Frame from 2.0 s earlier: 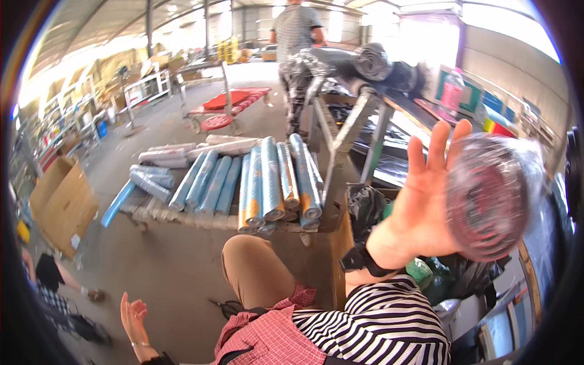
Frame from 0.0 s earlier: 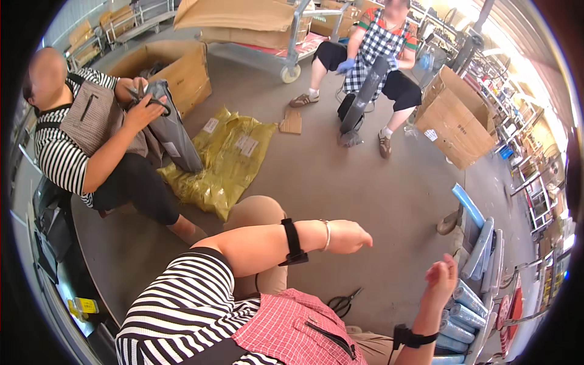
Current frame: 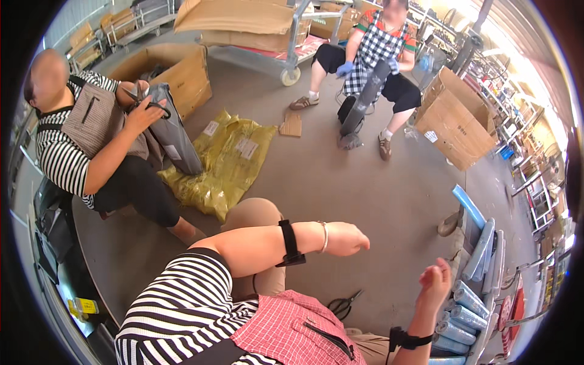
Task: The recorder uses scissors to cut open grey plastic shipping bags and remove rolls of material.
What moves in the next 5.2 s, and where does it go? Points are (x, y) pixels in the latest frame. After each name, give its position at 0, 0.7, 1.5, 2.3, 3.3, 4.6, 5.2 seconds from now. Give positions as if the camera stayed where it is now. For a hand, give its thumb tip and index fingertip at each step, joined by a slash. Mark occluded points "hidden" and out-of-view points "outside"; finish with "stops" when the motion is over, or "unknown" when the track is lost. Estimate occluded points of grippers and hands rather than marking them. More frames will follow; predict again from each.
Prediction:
left hand: (357, 249)/(365, 247) (332, 274)/(334, 266) (328, 272)/(329, 264) (330, 272)/(330, 264) (330, 272)/(328, 264) (339, 263)/(337, 262) (337, 255)/(349, 264)
right hand: (437, 267)/(439, 259) (368, 292)/(370, 282) (374, 290)/(377, 281) (376, 290)/(379, 282) (377, 289)/(379, 282) (383, 279)/(382, 271) (381, 280)/(379, 274)

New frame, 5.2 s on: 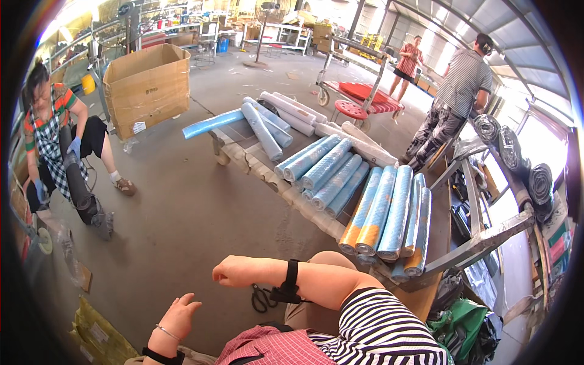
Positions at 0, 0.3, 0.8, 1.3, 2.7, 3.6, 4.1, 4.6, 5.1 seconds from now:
left hand: (188, 315)/(200, 304) (189, 314)/(202, 304) (192, 312)/(202, 304) (194, 313)/(203, 306) (205, 313)/(199, 313) (203, 317)/(199, 313) (204, 319)/(199, 312) stops
right hand: (223, 281)/(217, 279) (224, 282)/(219, 279) (225, 282)/(220, 280) (227, 287)/(222, 283) (228, 286)/(225, 285) (229, 289)/(226, 286) stops

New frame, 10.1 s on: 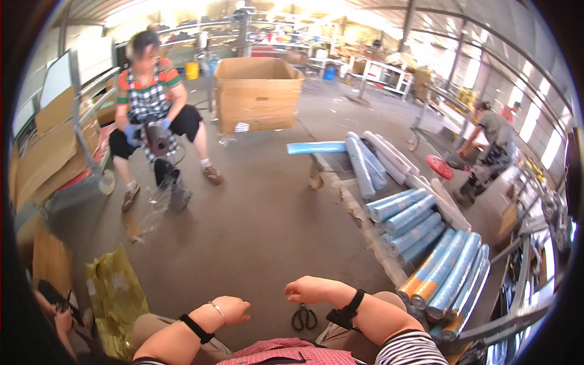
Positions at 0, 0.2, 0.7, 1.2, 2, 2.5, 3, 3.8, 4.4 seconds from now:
left hand: (248, 318)/(246, 309) (253, 318)/(247, 311) (256, 314)/(250, 307) (255, 319)/(250, 312) (252, 319)/(247, 312) (252, 319)/(247, 312) (252, 319)/(247, 312) (251, 318)/(247, 313) (189, 224)/(181, 209)

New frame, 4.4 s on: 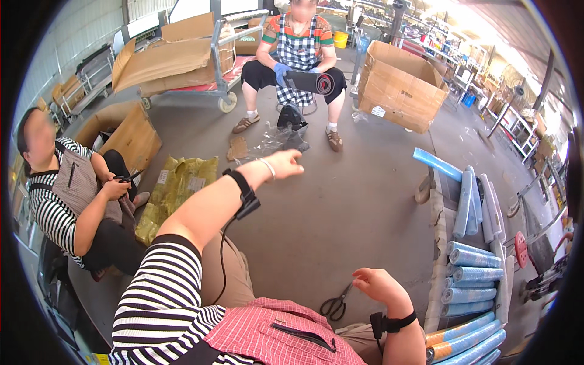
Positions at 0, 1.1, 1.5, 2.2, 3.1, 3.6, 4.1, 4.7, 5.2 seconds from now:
unwrapped black mat roll with red lining: (308, 82) (308, 82) (308, 82) (308, 105) (514, 293) hidden hidden hidden hidden
left hand: (302, 170)/(300, 154) (293, 137)/(278, 135) (239, 101)/(246, 118) (299, 127)/(302, 129) (349, 247)/(374, 236) (364, 242)/(364, 246) (352, 260)/(353, 261) (340, 272)/(340, 270) (338, 272)/(338, 269)
right hand: (356, 282)/(356, 275) (360, 287)/(361, 281) (361, 289)/(361, 282) (357, 277)/(358, 270) (425, 277)/(426, 237) unknown

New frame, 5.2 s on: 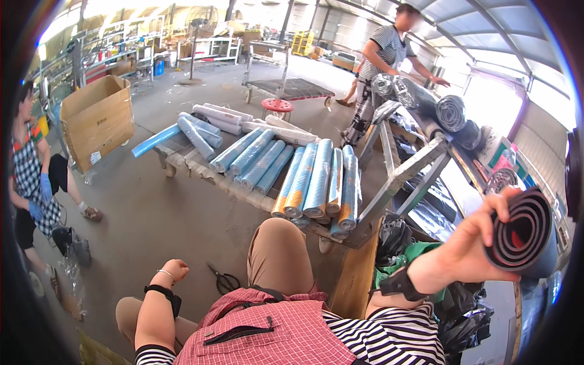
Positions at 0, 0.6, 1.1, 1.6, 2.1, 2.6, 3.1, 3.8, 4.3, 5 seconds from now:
left hand: (186, 270)/(186, 269) (188, 274)/(186, 272) (197, 271)/(193, 271) (185, 264)/(189, 259) (166, 284)/(166, 287) (165, 288)/(162, 281) (175, 284)/(172, 276) (175, 286)/(171, 279) (178, 267)/(179, 266) (147, 247)/(149, 248)
right hand: (515, 283)/(528, 193) (510, 288)/(512, 197) (443, 181)/(427, 160) (190, 159)/(184, 155) (171, 211)/(168, 212) (151, 198)/(143, 191) (161, 180)/(153, 165) (184, 250)/(174, 248) (148, 249)/(142, 250) (157, 236)/(154, 236)

